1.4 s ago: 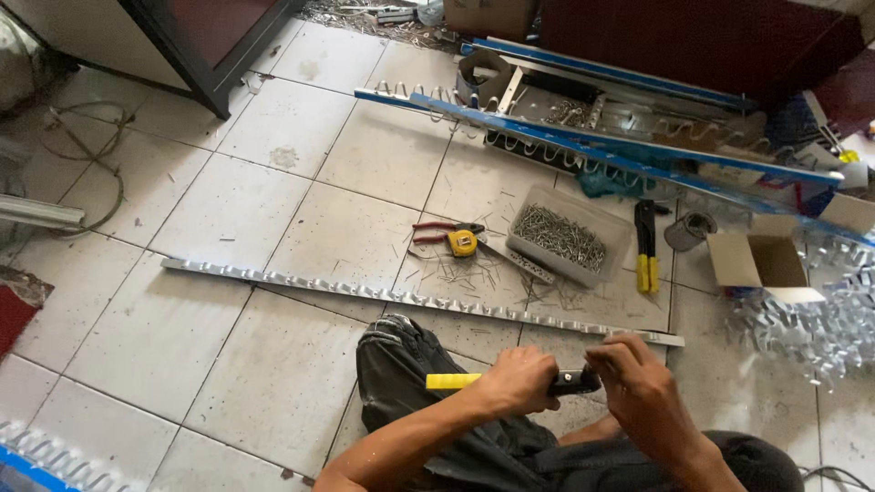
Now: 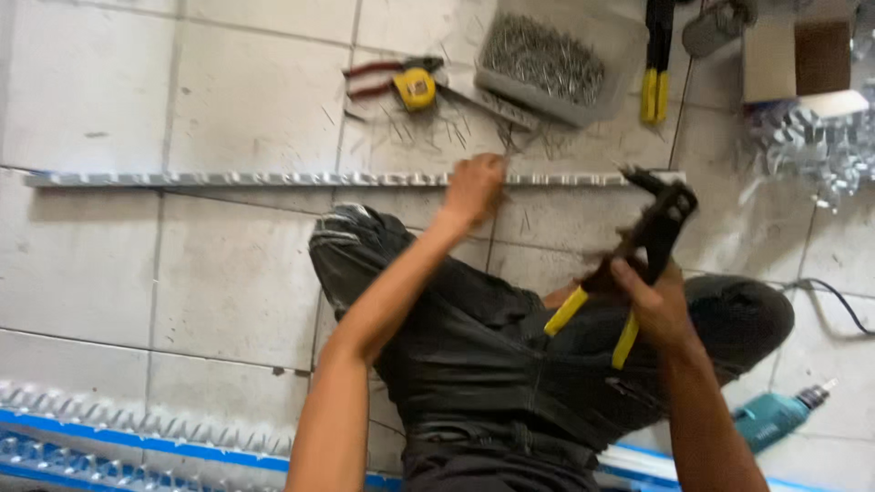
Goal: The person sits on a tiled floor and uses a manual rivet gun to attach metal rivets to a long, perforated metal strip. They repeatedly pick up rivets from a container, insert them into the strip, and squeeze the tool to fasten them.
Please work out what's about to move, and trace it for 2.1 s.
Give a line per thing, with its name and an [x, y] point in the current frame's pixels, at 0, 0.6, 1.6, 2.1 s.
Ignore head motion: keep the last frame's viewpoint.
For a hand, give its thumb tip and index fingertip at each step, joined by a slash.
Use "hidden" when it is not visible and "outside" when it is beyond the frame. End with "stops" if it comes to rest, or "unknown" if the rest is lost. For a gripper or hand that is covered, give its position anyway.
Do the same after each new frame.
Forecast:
black rivet gun with yellow handles: [640, 253] [536, 218] [544, 233] [544, 239]
left hand: [505, 185]/[507, 172] [490, 180]/[492, 167] [513, 162]/[533, 198] [514, 170]/[537, 195]
right hand: [608, 264]/[615, 238] [521, 210]/[531, 199] [530, 263]/[541, 261] [524, 262]/[551, 256]

